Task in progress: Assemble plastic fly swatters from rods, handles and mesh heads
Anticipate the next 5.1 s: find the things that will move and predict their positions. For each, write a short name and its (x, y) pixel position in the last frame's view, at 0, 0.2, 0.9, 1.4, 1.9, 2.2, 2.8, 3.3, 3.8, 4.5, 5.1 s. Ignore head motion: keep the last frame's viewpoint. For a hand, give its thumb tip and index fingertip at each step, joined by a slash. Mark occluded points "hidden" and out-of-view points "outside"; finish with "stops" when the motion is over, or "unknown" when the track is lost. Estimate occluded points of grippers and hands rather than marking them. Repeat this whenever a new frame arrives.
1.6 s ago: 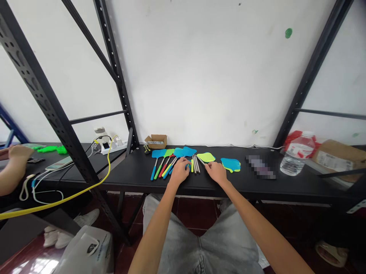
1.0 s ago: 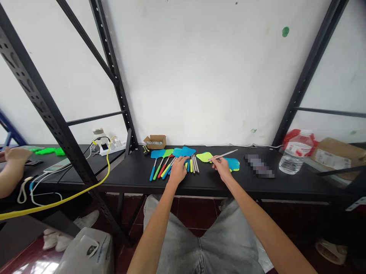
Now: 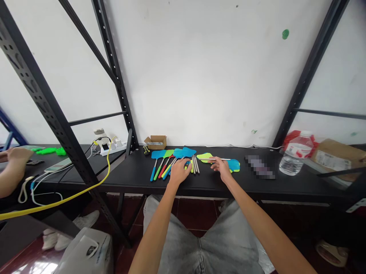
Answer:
metal rod: (216, 159) (213, 160) (203, 163) stops
right hand: (215, 156)/(211, 158) (212, 158)/(212, 159) (212, 160)/(206, 162) (211, 160)/(206, 161) (214, 158)/(212, 158) (214, 158)/(213, 159) (212, 158)/(213, 165) (215, 156)/(216, 164) stops

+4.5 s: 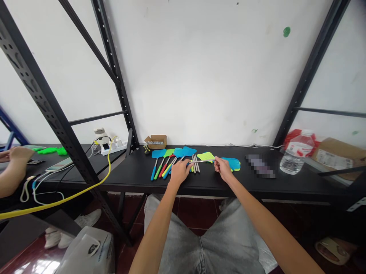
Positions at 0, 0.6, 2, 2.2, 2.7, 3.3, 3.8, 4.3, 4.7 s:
right hand: (214, 156)/(216, 164) (214, 157)/(216, 164) (213, 157)/(215, 165) (213, 157)/(215, 165) (212, 158)/(213, 167) (214, 157)/(213, 160) (212, 159)/(213, 160) (211, 159)/(211, 160) (211, 160)/(210, 160)

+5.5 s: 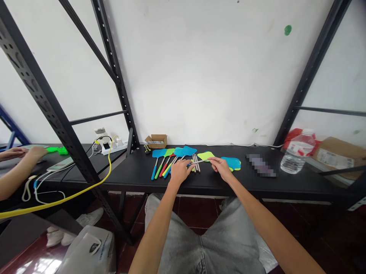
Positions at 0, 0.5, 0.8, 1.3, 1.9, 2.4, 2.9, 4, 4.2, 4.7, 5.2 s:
blue mesh swatter head: (232, 162) (232, 162) (232, 162) (233, 160) (225, 158) (219, 158) (220, 153) (232, 152) (227, 155) (220, 155) (219, 154)
right hand: (210, 160)/(207, 160) (211, 161)/(208, 161) (217, 162)/(217, 157) (218, 162)/(225, 156) (219, 161)/(222, 161) (219, 163)/(216, 163) (220, 156)/(220, 157) (230, 156)/(239, 149) (231, 156)/(236, 151) (223, 156)/(223, 155) (223, 154)/(224, 155)

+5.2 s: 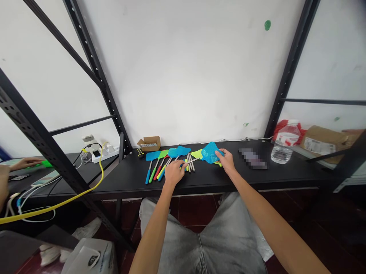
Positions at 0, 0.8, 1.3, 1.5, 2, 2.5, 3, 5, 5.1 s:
metal rod: (193, 160) (193, 160) (193, 160) (194, 160) (192, 160) (191, 162) (192, 161) (146, 167) (146, 167)
blue mesh swatter head: (211, 152) (211, 152) (210, 152) (210, 153) (207, 153) (206, 154) (206, 154) (151, 156) (150, 157)
left hand: (186, 163)/(185, 164) (186, 164)/(185, 164) (187, 164)/(185, 164) (187, 164)/(185, 164) (186, 164)/(185, 164) (186, 165)/(187, 164) (186, 165)/(187, 163) (143, 173)/(144, 172) (144, 172)/(144, 171)
right hand: (216, 151)/(217, 152) (215, 151)/(217, 151) (214, 151)/(216, 150) (214, 152)/(214, 150) (212, 153)/(211, 150) (210, 156)/(209, 151) (211, 154)/(209, 153) unknown

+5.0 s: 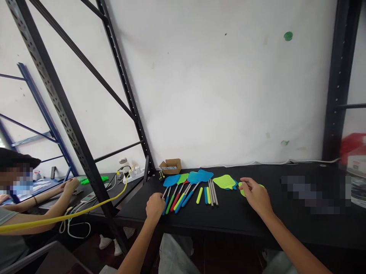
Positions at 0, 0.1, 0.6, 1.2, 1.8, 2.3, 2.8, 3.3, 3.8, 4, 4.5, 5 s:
lime green mesh swatter head: hidden (244, 189) (243, 188) (248, 183) (244, 181) (257, 187) stops
left hand: (162, 199)/(163, 198) (163, 199)/(164, 197) (189, 192)/(191, 188) (204, 195)/(207, 191) (206, 196)/(208, 192) (214, 200)/(212, 191) (219, 205)/(215, 193) (219, 204)/(215, 193) (219, 204)/(215, 193) (219, 204)/(215, 193) (220, 206)/(216, 199) (220, 206)/(216, 198)

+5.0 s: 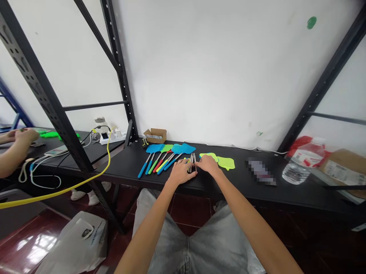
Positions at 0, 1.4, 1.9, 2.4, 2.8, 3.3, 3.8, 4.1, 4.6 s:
metal rod: (195, 161) (209, 153) (207, 154) (210, 154) (210, 156) (208, 157) stops
left hand: (196, 172)/(194, 166) (183, 164)/(183, 166) (181, 162)/(183, 158) (182, 163)/(184, 161) stops
right hand: (197, 161)/(201, 165) (206, 156)/(207, 157) stops

